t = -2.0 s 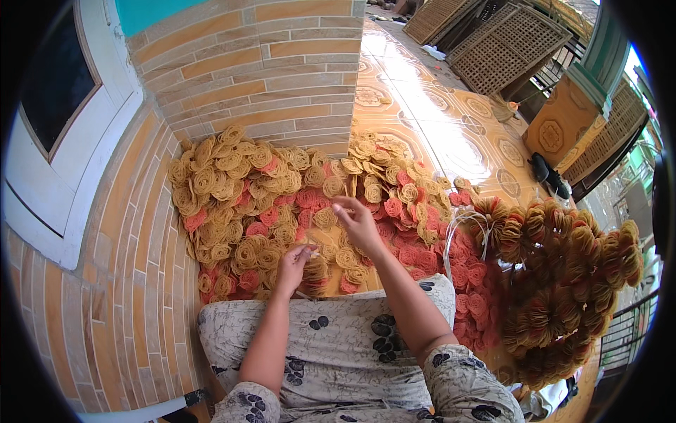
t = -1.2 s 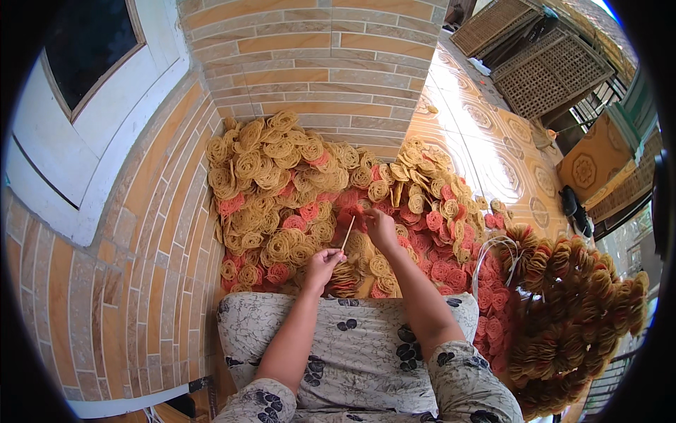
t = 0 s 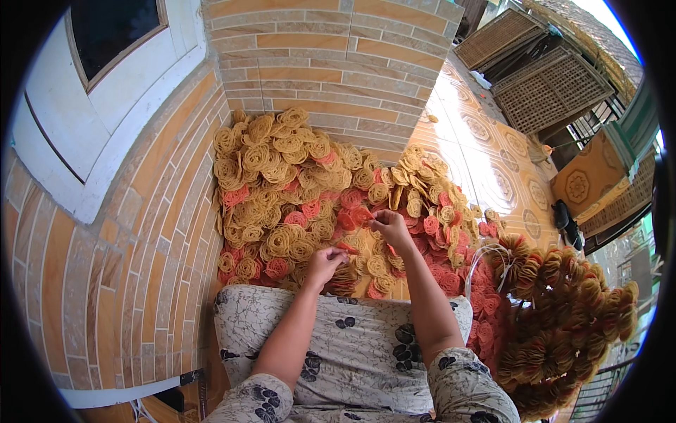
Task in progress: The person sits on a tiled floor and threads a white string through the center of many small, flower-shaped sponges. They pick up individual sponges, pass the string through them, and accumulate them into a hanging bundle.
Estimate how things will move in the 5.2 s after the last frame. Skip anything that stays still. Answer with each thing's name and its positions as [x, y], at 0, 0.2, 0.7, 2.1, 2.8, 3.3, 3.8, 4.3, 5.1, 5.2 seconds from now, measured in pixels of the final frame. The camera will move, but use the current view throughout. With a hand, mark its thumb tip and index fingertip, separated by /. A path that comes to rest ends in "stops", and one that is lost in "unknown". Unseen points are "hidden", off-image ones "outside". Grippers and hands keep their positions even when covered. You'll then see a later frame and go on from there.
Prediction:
bundle of flower sponges on white string with needle: [342, 278] [343, 277] [341, 279] [346, 269] [363, 260] [357, 253] [364, 258] [372, 262] [207, 320] [214, 325]
left hand: [345, 254]/[346, 253] [345, 254]/[347, 253] [346, 255]/[348, 254] [359, 307]/[357, 300] [361, 287]/[357, 288] [252, 276]/[243, 279] [351, 237]/[344, 223] [371, 241]/[371, 239] [159, 291]/[164, 292] [167, 301]/[173, 301]
right hand: [370, 221]/[372, 220] [371, 222]/[374, 220] [372, 229]/[374, 224] [362, 238]/[366, 238] [381, 225]/[382, 227] [416, 210]/[413, 214] [395, 218]/[396, 220] [391, 214]/[388, 217] [281, 272]/[274, 248] [307, 263]/[299, 238]

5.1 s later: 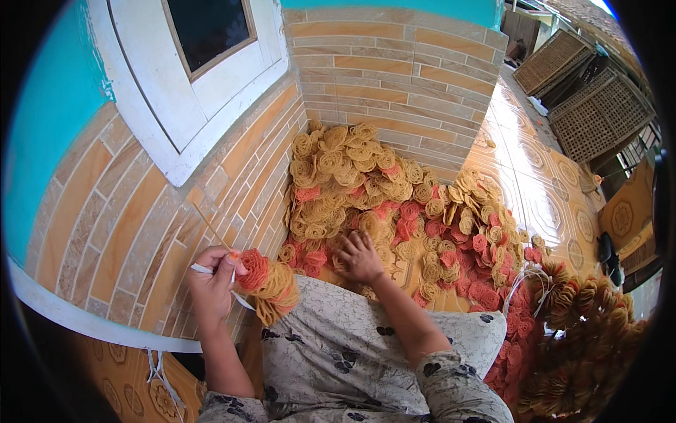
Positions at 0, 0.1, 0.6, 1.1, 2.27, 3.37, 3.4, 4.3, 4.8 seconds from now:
bundle of flower sponges on white string with needle: [268, 286] [274, 289] [295, 294] [380, 274] [387, 288] stops
yellow flower sponge: hidden hidden hidden hidden [410, 238] [395, 264] [395, 263] [396, 264] hidden
yellow flower sponge: hidden hidden hidden hidden hidden [415, 255] [415, 255] [414, 234] [391, 257]
left hand: [231, 253]/[235, 256] [238, 261]/[242, 264] [271, 271]/[275, 272] [387, 259]/[388, 262] [394, 267]/[392, 271] [392, 266]/[389, 269] [392, 266]/[389, 269] [393, 267]/[390, 269] [389, 263]/[387, 265]
right hand: [336, 269]/[333, 247] [362, 264]/[358, 241] [356, 299]/[339, 287] [453, 252]/[457, 241] [418, 238]/[412, 232] [413, 253]/[422, 244] [414, 255]/[421, 244] [419, 239]/[420, 243] [399, 269]/[403, 260]

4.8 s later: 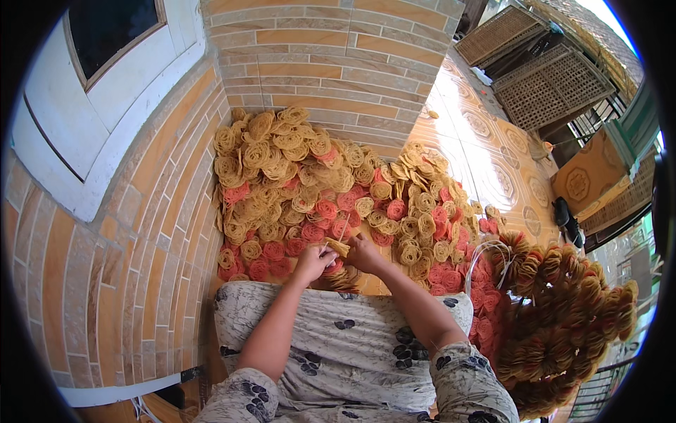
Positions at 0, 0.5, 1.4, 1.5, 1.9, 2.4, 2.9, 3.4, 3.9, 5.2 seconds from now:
yellow flower sponge: hidden [362, 222] [347, 249] hidden hidden hidden hidden hidden hidden hidden
yellow flower sponge: hidden hidden [367, 217] [364, 218] [347, 249] hidden hidden hidden hidden hidden
yellow flower sponge: hidden hidden hidden hidden hidden [356, 225] [355, 219] [338, 242] hidden hidden
right hand: [348, 258]/[351, 247] [363, 231]/[366, 224] [372, 220]/[368, 223] [370, 220]/[365, 224] [363, 227]/[353, 214] [365, 224]/[361, 227] [366, 220]/[365, 222] [352, 237]/[351, 229] [357, 257]/[358, 239] [377, 211]/[377, 206]

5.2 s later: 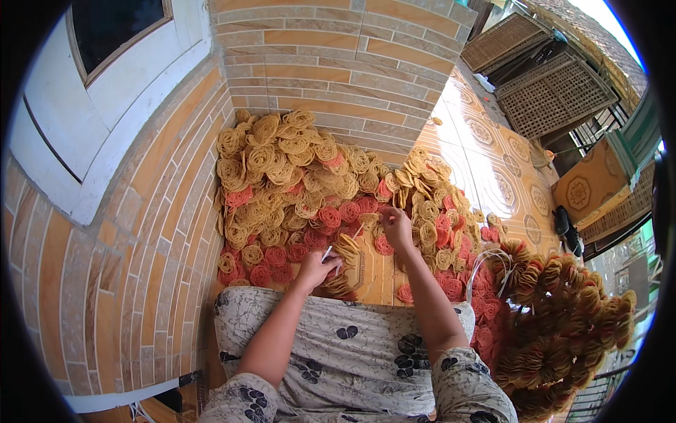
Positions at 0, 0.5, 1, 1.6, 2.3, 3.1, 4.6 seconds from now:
bundle of flower sponges on white string with needle: [340, 278] [340, 275] [339, 277] [340, 277] [339, 271] [331, 272] [381, 284]
left hand: [340, 259]/[339, 260] [339, 259]/[339, 260] [340, 259]/[337, 258] [338, 257]/[337, 259] [338, 257]/[337, 258] [321, 258]/[318, 258] [342, 234]/[349, 236]
right hand: [380, 218]/[381, 213] [379, 220]/[379, 212] [372, 213]/[374, 215] [378, 223]/[379, 223] [366, 219]/[368, 219] [346, 218]/[348, 220] [439, 226]/[450, 223]

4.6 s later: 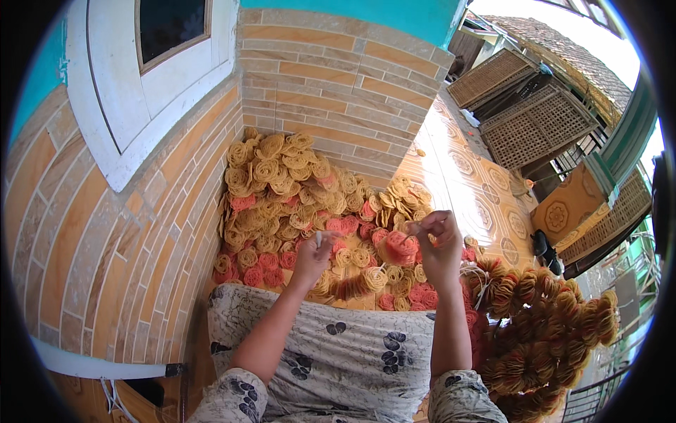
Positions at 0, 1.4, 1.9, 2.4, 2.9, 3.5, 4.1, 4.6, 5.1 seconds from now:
bundle of flower sponges on white string with needle: [364, 280] [339, 289] [345, 301] [345, 294] [344, 293] stops
yellow flower sponge: hidden [392, 273] [386, 270] [379, 252] [373, 246] [376, 241] [362, 257] hidden hidden
left hand: [332, 239]/[337, 243] [347, 287]/[347, 289] [345, 276]/[345, 280] [349, 275]/[348, 279] [348, 276]/[346, 280] [349, 272]/[348, 271] [349, 270]/[347, 270] [348, 278]/[345, 278] [350, 273]/[349, 273]
right hand: [413, 228]/[423, 224] [408, 262]/[413, 251] [388, 280]/[391, 259] [376, 259]/[375, 256] [381, 244]/[371, 241] [390, 239]/[376, 236] [386, 239]/[369, 245] [385, 261]/[393, 254] [383, 242]/[373, 242]

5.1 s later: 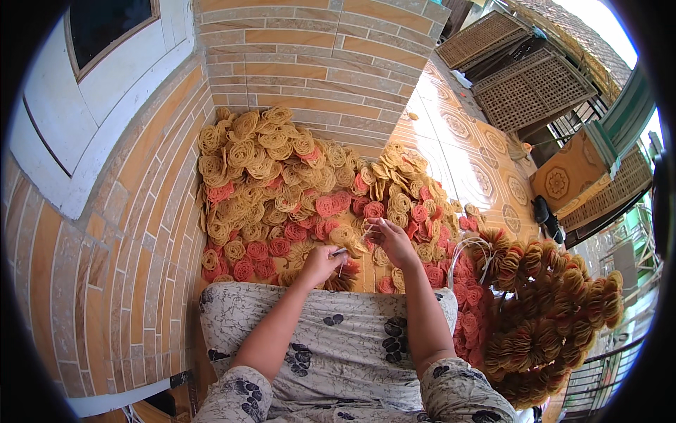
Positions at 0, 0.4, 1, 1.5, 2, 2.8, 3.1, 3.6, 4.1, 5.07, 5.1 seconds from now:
bundle of flower sponges on white string with needle: [343, 272] [339, 273] [341, 273] [338, 274] [328, 272] [329, 272] [327, 271] [327, 272] [330, 271] stops
yellow flower sponge: hidden hidden [377, 221] [354, 239] hidden hidden hidden hidden hidden hidden hidden
yellow flower sponge: hidden hidden hidden hidden [351, 218] [352, 221] [332, 232] hidden hidden hidden hidden
left hand: [347, 255]/[345, 255] [341, 250]/[342, 246] [346, 256]/[345, 253] [338, 248]/[338, 250] [328, 252]/[326, 253] [330, 253]/[327, 252] [322, 245]/[321, 246] [327, 252]/[323, 250] [329, 253]/[326, 253] [335, 255]/[332, 254] [336, 255]/[333, 254]
right hand: [380, 219]/[369, 219] [350, 250]/[359, 222] [390, 214]/[371, 219] [367, 220]/[361, 219] [352, 225]/[351, 230] [360, 222]/[357, 221] [346, 225]/[345, 217] [353, 221]/[351, 226] [374, 228]/[373, 215] [382, 236]/[382, 226] [382, 237]/[381, 225]

